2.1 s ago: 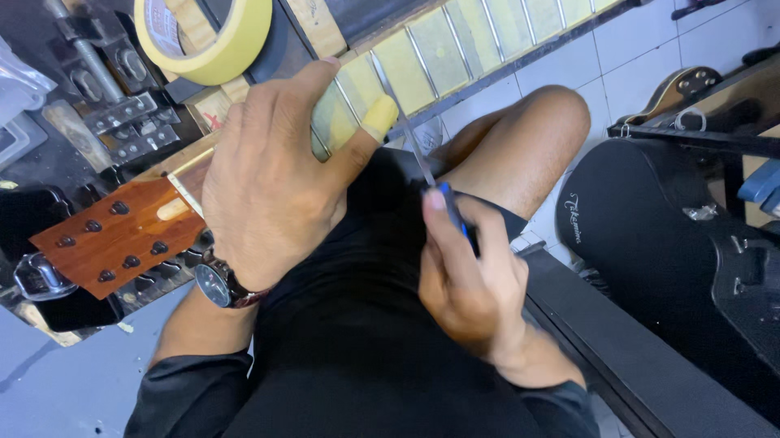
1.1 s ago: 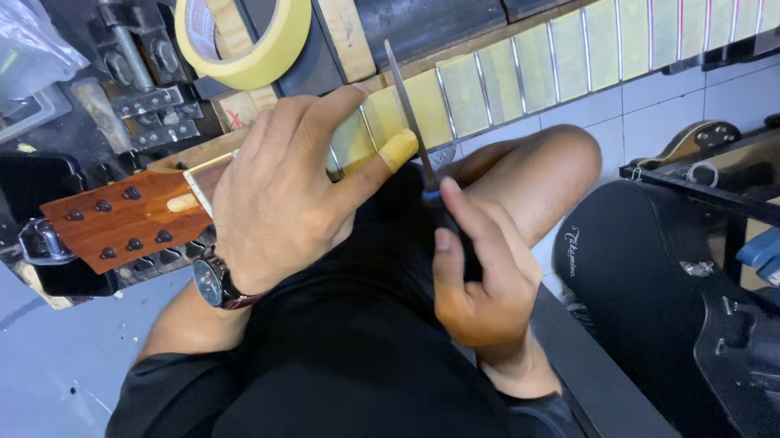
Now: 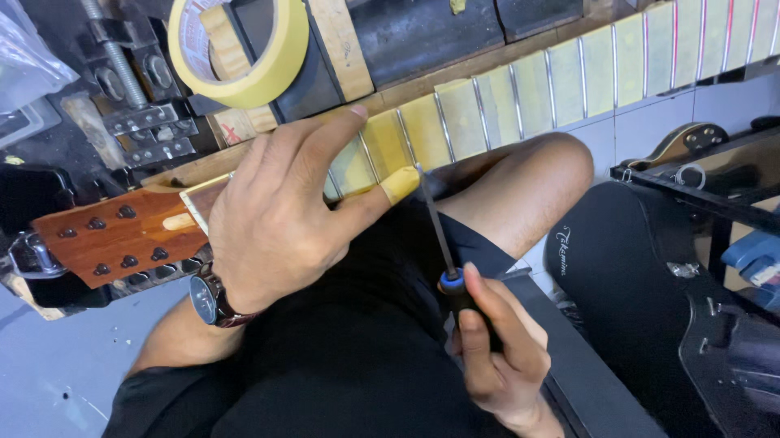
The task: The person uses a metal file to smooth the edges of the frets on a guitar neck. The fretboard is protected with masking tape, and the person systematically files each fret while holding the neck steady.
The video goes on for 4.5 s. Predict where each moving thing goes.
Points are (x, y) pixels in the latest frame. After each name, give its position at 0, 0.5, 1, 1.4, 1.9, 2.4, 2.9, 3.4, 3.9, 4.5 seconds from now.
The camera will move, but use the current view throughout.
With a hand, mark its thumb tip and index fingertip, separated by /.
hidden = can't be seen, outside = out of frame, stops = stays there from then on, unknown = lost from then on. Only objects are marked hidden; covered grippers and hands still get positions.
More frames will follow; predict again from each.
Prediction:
metal file with black and blue handle: (448, 265) (446, 265) (447, 209) (447, 260) (442, 246) (443, 246) (445, 246) (451, 260) (448, 264) (434, 219)
left hand: (392, 183)/(354, 114) (391, 181)/(354, 113) (385, 179)/(361, 168) (381, 175)/(351, 113) (381, 177)/(353, 116) (384, 176)/(355, 114) (384, 175)/(361, 123) (390, 179)/(356, 117) stops
right hand: (467, 304)/(466, 263) (458, 303)/(461, 265) (458, 269)/(470, 217) (459, 307)/(463, 272) (452, 292)/(453, 258) (455, 296)/(460, 257) (458, 297)/(466, 256) (466, 307)/(472, 267) (459, 311)/(470, 268) (454, 274)/(459, 226)

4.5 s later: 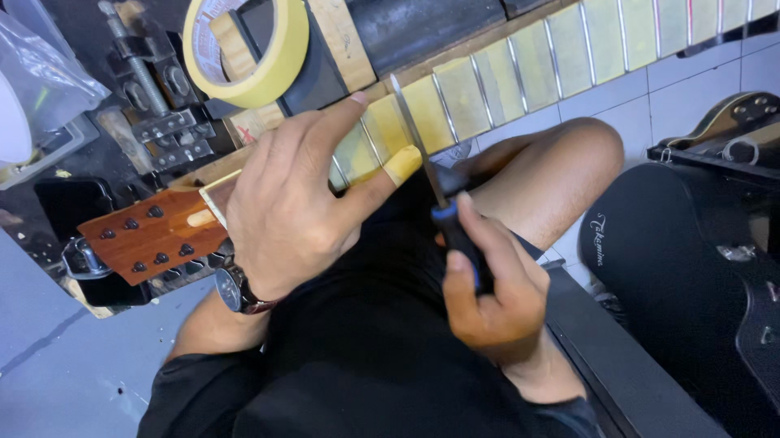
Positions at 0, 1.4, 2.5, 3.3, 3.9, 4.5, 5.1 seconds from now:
metal file with black and blue handle: (440, 201) (421, 159) (438, 192) (455, 237) (449, 221) (449, 225) (426, 166)
left hand: (390, 170)/(356, 105) (379, 156)/(374, 143) (380, 156)/(381, 169) (384, 155)/(352, 109) (379, 152)/(357, 157) (356, 142)/(385, 148) (357, 146)/(373, 149)
right hand: (463, 255)/(466, 207) (447, 229)/(449, 176) (460, 252)/(464, 204) (470, 285)/(477, 239) (463, 269)/(468, 235) (460, 272)/(463, 238) (447, 230)/(450, 178)

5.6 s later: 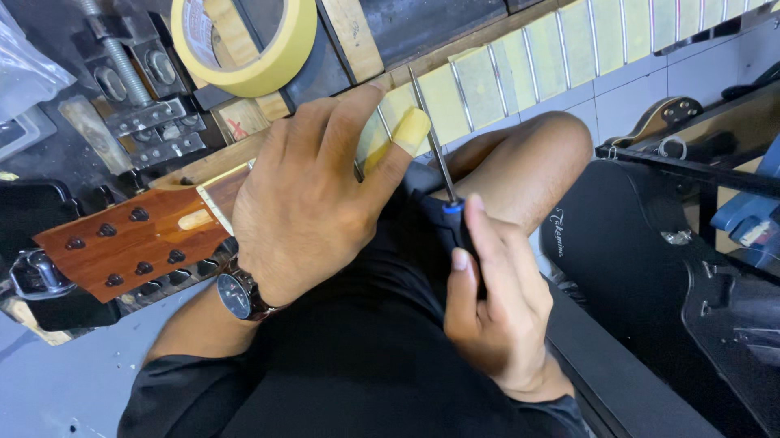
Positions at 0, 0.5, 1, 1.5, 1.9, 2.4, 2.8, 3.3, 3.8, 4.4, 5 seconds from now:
metal file with black and blue handle: (451, 195) (456, 215) (443, 174) (455, 213) (438, 144) (468, 209) (473, 190) (456, 181) (463, 191) (470, 240) (458, 209)
left hand: (372, 142)/(388, 144) (392, 147)/(391, 149) (370, 146)/(389, 143) (370, 147)/(384, 149) (368, 145)/(385, 145) (362, 149)/(385, 142) (372, 149)/(390, 147) (393, 147)/(402, 141) (389, 145)/(400, 139) (389, 167)/(371, 95) (407, 164)/(370, 94)
right hand: (470, 253)/(475, 203) (475, 270)/(482, 224) (462, 238)/(468, 183) (472, 271)/(479, 221) (463, 212)/(468, 150) (492, 253)/(492, 211) (502, 239)/(500, 191) (486, 231)/(481, 185) (493, 238)/(486, 191) (496, 279)/(490, 236) (480, 261)/(486, 216)

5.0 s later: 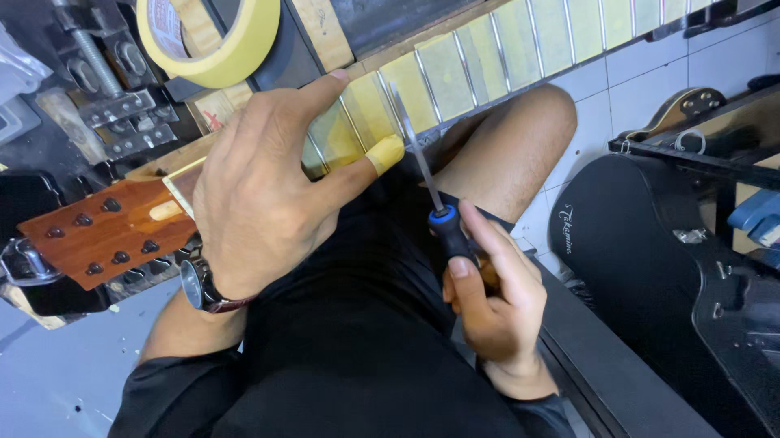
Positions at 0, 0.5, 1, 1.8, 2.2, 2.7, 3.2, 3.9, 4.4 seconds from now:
metal file with black and blue handle: (438, 203) (428, 193) (473, 192) (437, 220) (440, 224) (428, 219) (433, 221) (441, 231) (439, 225)
left hand: (376, 156)/(335, 83) (372, 148)/(335, 90) (367, 142)/(340, 123) (359, 139)/(364, 146) (370, 149)/(337, 76) (360, 145)/(333, 89) (364, 143)/(363, 138) (369, 143)/(337, 80) (372, 145)/(336, 77)
right hand: (458, 257)/(466, 210) (449, 246)/(454, 197) (478, 246)/(496, 203) (447, 261)/(456, 228) (451, 268)/(462, 232) (442, 267)/(452, 231) (445, 269)/(455, 237) (456, 275)/(465, 237) (452, 271)/(465, 230)

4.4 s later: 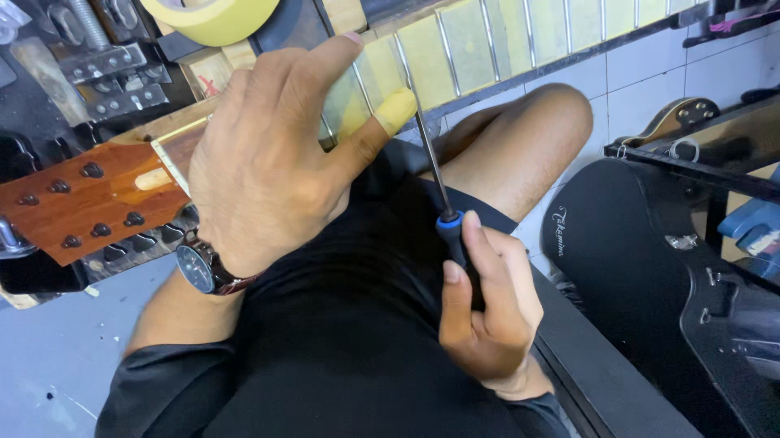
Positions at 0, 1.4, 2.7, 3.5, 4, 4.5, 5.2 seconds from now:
metal file with black and blue handle: (446, 209) (441, 175) (440, 170) (474, 180) (441, 206) (428, 149) (437, 171)
left hand: (381, 118)/(345, 41) (386, 123)/(349, 55) (386, 127)/(351, 45) (375, 114)/(356, 106) (360, 106)/(373, 125) (355, 106)/(379, 80) (349, 108)/(373, 104)
right hand: (458, 258)/(474, 214) (462, 229)/(467, 183) (468, 223)/(468, 174) (484, 233)/(496, 185) (447, 256)/(467, 219) (439, 217)/(456, 173) (438, 234)/(461, 185)

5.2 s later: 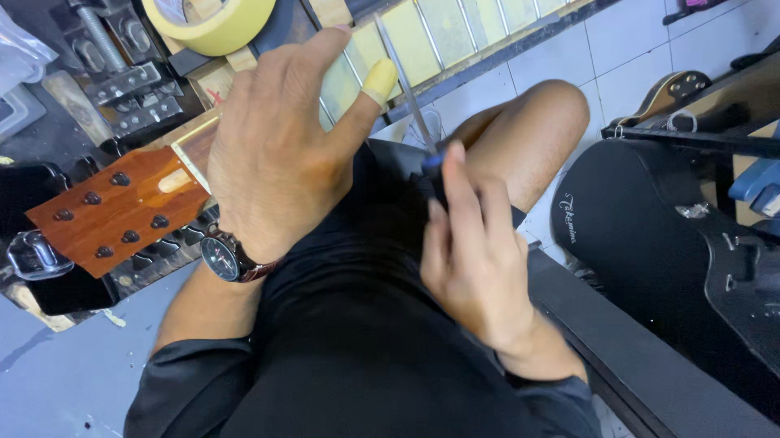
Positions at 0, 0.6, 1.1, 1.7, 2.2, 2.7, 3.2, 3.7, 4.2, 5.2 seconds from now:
metal file with black and blue handle: (430, 148) (407, 96) (427, 100) (464, 187) (445, 187) (418, 126) (431, 146) (457, 195) (442, 173) (436, 163)
left hand: (343, 102)/(364, 91) (343, 101)/(361, 100) (339, 100)/(361, 98) (352, 93)/(354, 115) (375, 112)/(342, 41) (369, 105)/(346, 58) (358, 102)/(357, 70) (378, 106)/(339, 46) (379, 108)/(365, 79) (365, 97)/(376, 89)
right hand: (440, 210)/(454, 156) (424, 173)/(439, 105) (444, 172)/(464, 104) (479, 238)/(488, 197) (464, 228)/(461, 191) (439, 194)/(431, 141) (452, 196)/(451, 150) (467, 239)/(472, 201) (459, 217)/(460, 173) (449, 220)/(440, 173)

